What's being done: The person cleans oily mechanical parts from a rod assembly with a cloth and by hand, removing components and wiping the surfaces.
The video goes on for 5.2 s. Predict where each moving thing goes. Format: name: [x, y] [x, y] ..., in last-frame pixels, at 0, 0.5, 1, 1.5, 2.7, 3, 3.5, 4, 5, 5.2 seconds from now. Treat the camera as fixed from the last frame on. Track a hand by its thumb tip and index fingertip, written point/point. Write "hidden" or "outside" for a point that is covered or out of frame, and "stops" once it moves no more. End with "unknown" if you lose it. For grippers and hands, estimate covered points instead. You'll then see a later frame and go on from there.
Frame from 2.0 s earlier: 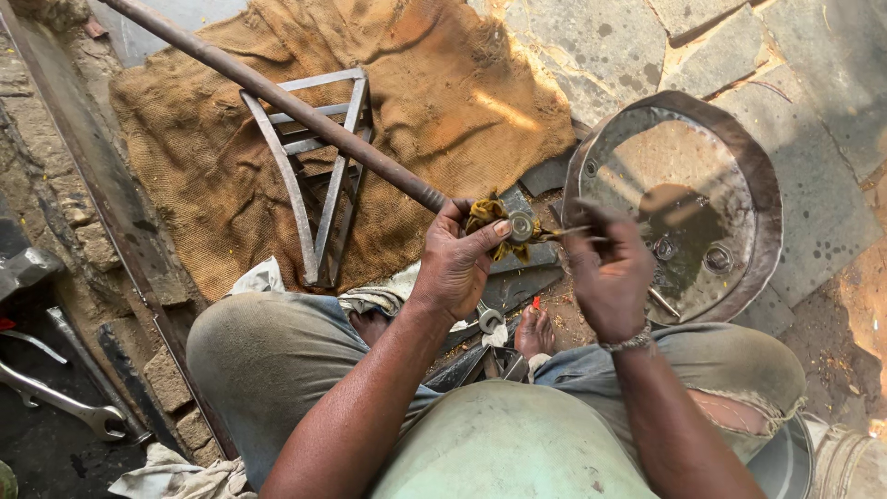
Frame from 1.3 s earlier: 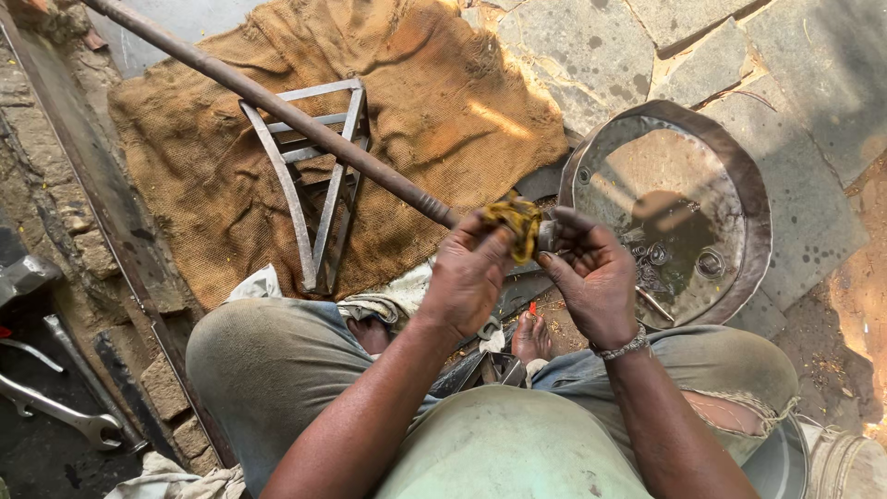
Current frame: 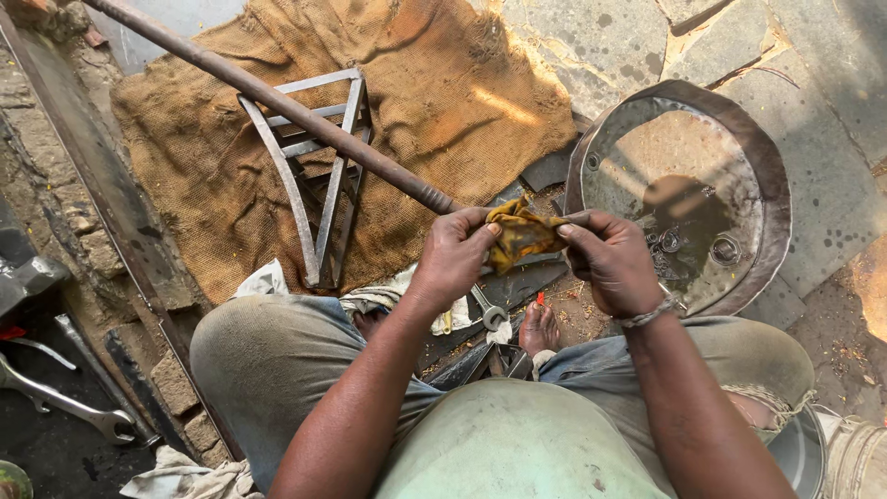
oily yellow rag: [521, 233] [549, 241] [550, 233] [503, 260] [529, 264] [523, 262] [518, 268] [502, 267] [535, 281] [540, 285]
small round metal bearing cup: hidden hidden hidden [545, 265] [549, 249] [548, 245] hidden hidden hidden hidden
left hand: [495, 225]/[502, 221] [527, 262]/[518, 243] [502, 235]/[504, 235] [514, 239]/[503, 256] [525, 256]/[533, 233] [541, 268]/[544, 237] [521, 231]/[526, 245] [458, 213]/[499, 237] [541, 258]/[557, 251] [545, 272]/[559, 256]
right hand: [564, 230]/[560, 229] [575, 224]/[568, 227] [622, 210]/[623, 224] [525, 279]/[528, 245] [548, 269]/[559, 222] [539, 269]/[558, 212] [535, 277]/[547, 230] [510, 299]/[525, 250] [561, 279]/[562, 245] [566, 282]/[563, 254]

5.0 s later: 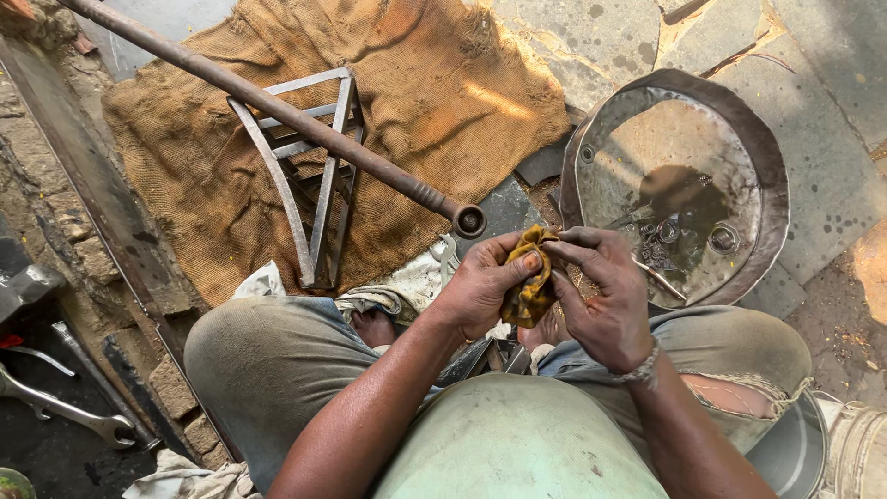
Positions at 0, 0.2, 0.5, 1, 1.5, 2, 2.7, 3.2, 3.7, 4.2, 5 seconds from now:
oily yellow rag: [528, 277] [534, 281] [533, 276] [529, 274] [550, 261] [521, 257] [504, 264] [510, 263] [501, 250] [481, 234] [494, 236]
small round metal bearing cup: hidden hidden hidden [573, 256] [577, 241] [580, 227] [528, 244] [516, 224] [514, 220] [501, 213] [491, 208]
left hand: [534, 254]/[549, 246] [537, 268]/[552, 251] [543, 265]/[549, 253] [528, 251]/[531, 236] [549, 267]/[559, 232] [520, 250]/[530, 236] [498, 224]/[510, 222] [493, 220]/[497, 212] [490, 224]/[483, 208] [480, 223]/[469, 210] [464, 210]/[459, 201]
right hand: [554, 274]/[554, 240] [559, 277]/[555, 249] [559, 274]/[553, 251] [574, 262]/[569, 247] [559, 257]/[547, 244] [592, 225]/[575, 219] [545, 253]/[533, 230] [543, 279]/[534, 270] [533, 256]/[546, 233] [503, 279]/[507, 224] [535, 258]/[539, 245]

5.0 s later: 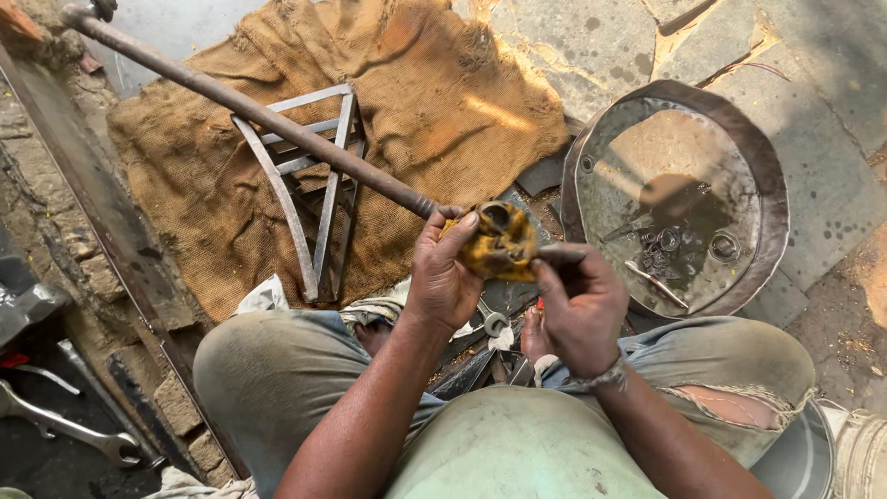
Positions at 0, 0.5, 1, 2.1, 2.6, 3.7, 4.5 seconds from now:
oily yellow rag: [498, 245] [487, 243] [489, 247] [497, 264] [497, 268] [504, 279] [505, 280]
small round metal bearing cup: [495, 218] [506, 221] [505, 223] [537, 263] [534, 268] [553, 262] [550, 279]
left hand: [468, 220]/[463, 211] [488, 231]/[474, 219] [484, 232]/[472, 220] [485, 229]/[478, 221] [486, 225]/[484, 222] [527, 278]/[517, 265] [492, 227]/[510, 241]
right hand: [539, 266]/[543, 254] [509, 262]/[510, 223] [516, 265]/[515, 240] [536, 282]/[549, 241] [532, 295]/[529, 248] [564, 282]/[554, 248] [540, 288]/[542, 261]

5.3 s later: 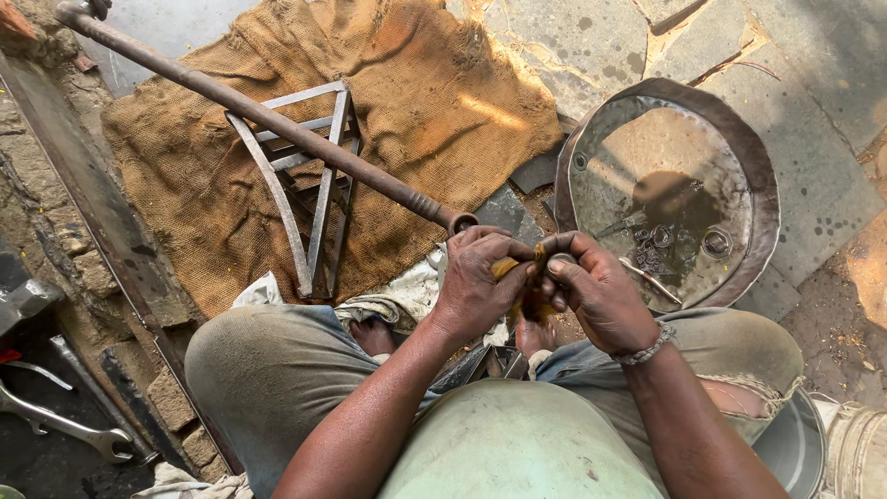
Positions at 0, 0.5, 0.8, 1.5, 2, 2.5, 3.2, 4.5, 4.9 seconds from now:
oily yellow rag: [524, 280] [541, 268] hidden hidden hidden hidden [513, 297] [587, 261] [554, 252]
small round metal bearing cup: [557, 265] [551, 261] [549, 257] [538, 261] [539, 261] [537, 266] [528, 251] [528, 248] [521, 253]
left hand: [533, 271]/[531, 256] [535, 275]/[531, 267] [535, 272]/[532, 264] [522, 259]/[516, 228] [538, 283]/[539, 245] [538, 283]/[537, 251] [536, 280]/[527, 234] [523, 266]/[527, 229] [529, 267]/[529, 243]
right hand: [555, 265]/[546, 254] [553, 281]/[545, 236] [547, 279]/[546, 242] [540, 281]/[548, 250] [551, 272]/[549, 250] [548, 270]/[551, 261] [521, 274]/[522, 277] [628, 243]/[604, 219] [558, 271]/[552, 253]

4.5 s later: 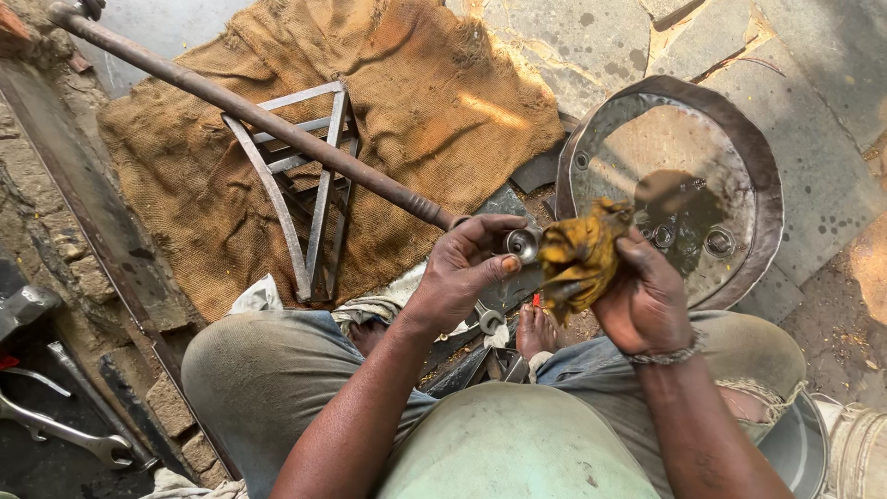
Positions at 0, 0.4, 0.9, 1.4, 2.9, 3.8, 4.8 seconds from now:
oily yellow rag: [581, 258] [548, 249] [552, 268] [548, 236] [580, 261] [561, 195] [497, 247]
small round metal bearing cup: [523, 245] [513, 251] [501, 249] [488, 240] hidden [692, 234] [692, 234]
left hand: [517, 264]/[520, 226] [523, 265]/[522, 241] [503, 240]/[493, 232] [470, 217]/[486, 228] [553, 278]/[540, 249] [483, 269]/[472, 270] [440, 210]/[461, 225]
right hand: [622, 239]/[597, 215] [552, 268]/[546, 251] [588, 241]/[562, 229] [542, 255]/[549, 222] [603, 231]/[600, 241] [584, 180]/[578, 176] [471, 250]/[479, 217]

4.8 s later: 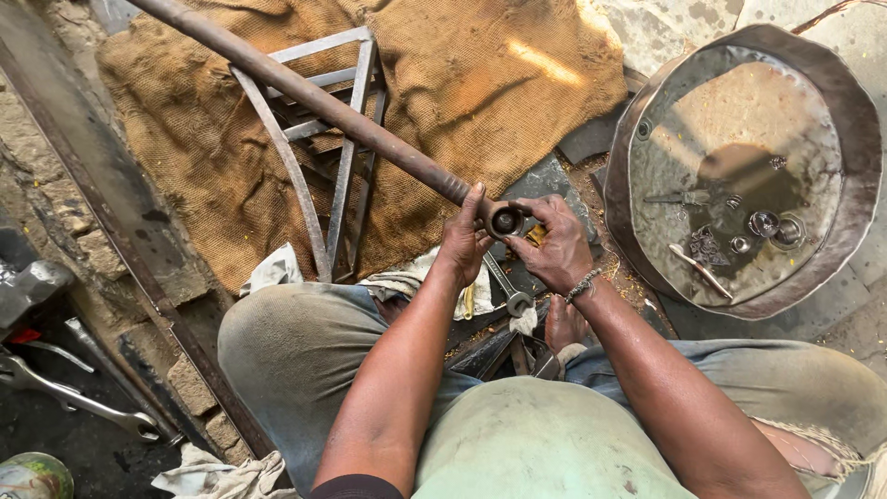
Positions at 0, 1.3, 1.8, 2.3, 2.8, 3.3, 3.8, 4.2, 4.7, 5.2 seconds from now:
oily yellow rag: [535, 236] hidden [557, 266] [574, 283] [626, 247] [604, 241] [562, 263] [539, 276] [517, 287] [517, 287]
steel ball stud: [507, 220] [489, 233] [532, 215] [541, 216] [529, 204] [517, 192] [493, 188] [528, 210] [523, 191] [543, 189]
small yellow-handled knife: [468, 298] [468, 298] [468, 298] [468, 298] [468, 298] [468, 298] [487, 275] [500, 259] [514, 241] [642, 211]
left hand: [474, 189]/[495, 202] [469, 187]/[483, 205] [430, 183]/[451, 207] [520, 223]/[524, 214] [508, 215]/[508, 191] [481, 201]/[491, 190] [503, 224]/[503, 208] [525, 229]/[525, 216] [512, 213]/[515, 203] [528, 206]/[535, 204]
right hand: [506, 237]/[518, 202] [490, 247]/[478, 214] [544, 224]/[539, 198] [562, 228]/[552, 194] [650, 216]/[626, 197] [623, 191]/[616, 191] [482, 289]/[485, 286] [465, 283]/[473, 282] [493, 259]/[495, 263] [605, 227]/[604, 219]

